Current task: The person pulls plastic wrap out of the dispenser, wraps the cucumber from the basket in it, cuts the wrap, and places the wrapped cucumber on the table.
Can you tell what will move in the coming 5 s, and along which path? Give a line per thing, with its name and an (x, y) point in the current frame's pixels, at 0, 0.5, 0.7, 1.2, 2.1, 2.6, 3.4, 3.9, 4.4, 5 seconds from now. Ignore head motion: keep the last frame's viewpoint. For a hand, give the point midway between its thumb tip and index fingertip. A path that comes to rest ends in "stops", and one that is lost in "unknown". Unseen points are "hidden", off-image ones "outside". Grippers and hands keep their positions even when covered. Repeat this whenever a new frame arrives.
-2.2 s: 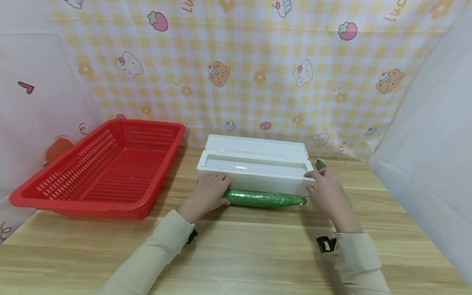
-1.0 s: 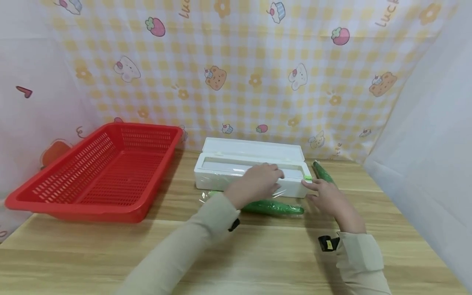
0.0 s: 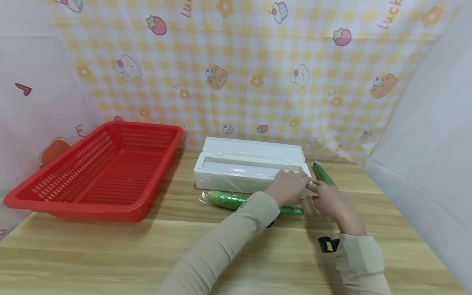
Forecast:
left hand: (306, 189) (305, 190) (304, 189) (302, 188) (288, 186) (280, 182) (253, 180) (248, 180) (225, 175) (199, 171)

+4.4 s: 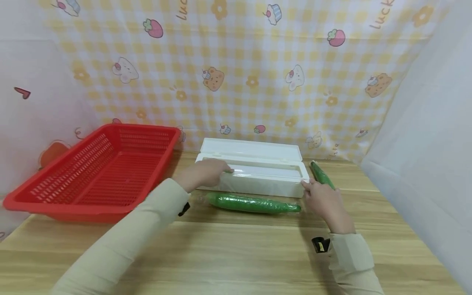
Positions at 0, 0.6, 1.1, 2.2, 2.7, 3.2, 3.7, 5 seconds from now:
cucumber in plastic wrap: (252, 205) (252, 205) (252, 205) (252, 206) (252, 211) (252, 219) (252, 224) (251, 218)
left hand: (223, 176) (196, 171) (192, 175) (238, 205) (238, 209) (236, 218) (236, 230) (233, 218)
right hand: (301, 186) (302, 186) (301, 187) (301, 188) (264, 207) (260, 221) (261, 227) (258, 223)

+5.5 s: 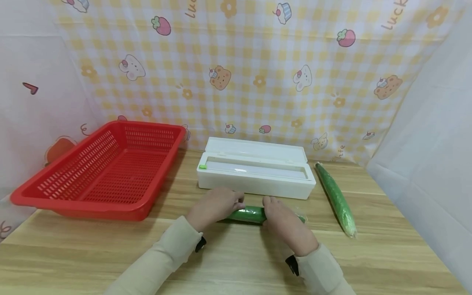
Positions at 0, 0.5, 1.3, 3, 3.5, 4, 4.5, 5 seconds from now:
cucumber in plastic wrap: (255, 215) (256, 210) (256, 206) (264, 193) (275, 198) (278, 221) (279, 207) (270, 209)
left hand: (240, 208) (243, 210) (238, 208) (248, 198) (264, 207) (268, 246) (278, 220) (273, 222)
right hand: (262, 217) (264, 212) (266, 214) (295, 168) (294, 171) (322, 198) (313, 180) (291, 188)

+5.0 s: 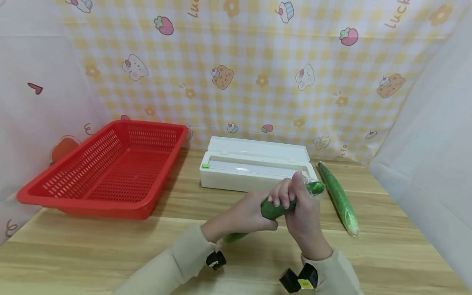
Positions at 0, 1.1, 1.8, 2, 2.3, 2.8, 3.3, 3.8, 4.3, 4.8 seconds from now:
cucumber in plastic wrap: (274, 208) (280, 204) (286, 194) (285, 194) (284, 200) (287, 190) (287, 196) (291, 201) (288, 192) (288, 194)
left hand: (276, 221) (274, 211) (262, 205) (256, 208) (257, 216) (257, 189) (261, 192) (264, 206) (253, 191) (252, 203)
right hand: (295, 187) (332, 180) (373, 177) (375, 178) (379, 180) (364, 169) (373, 177) (383, 177) (385, 177) (394, 185)

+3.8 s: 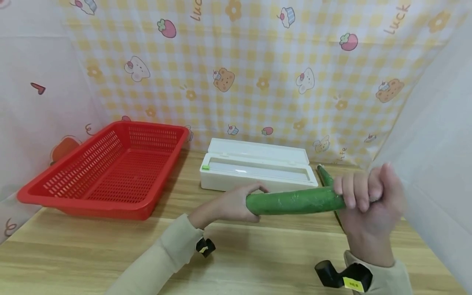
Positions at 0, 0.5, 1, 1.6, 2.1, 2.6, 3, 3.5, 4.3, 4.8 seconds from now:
cucumber in plastic wrap: (291, 202) (287, 194) (287, 196) (281, 195) (272, 191) (268, 189) (268, 188) (265, 191) (263, 203) (264, 205)
left hand: (264, 208) (253, 193) (252, 205) (261, 207) (238, 184) (231, 189) (227, 186) (245, 186) (247, 201) (251, 201)
right hand: (382, 180) (384, 180) (393, 188) (372, 180) (294, 200) (305, 199) (308, 199) (296, 201) (272, 207) (273, 211)

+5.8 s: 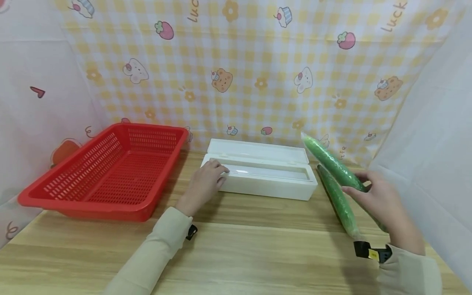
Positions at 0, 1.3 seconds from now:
cucumber in plastic wrap: (342, 175) (356, 197)
right hand: (345, 181) (366, 203)

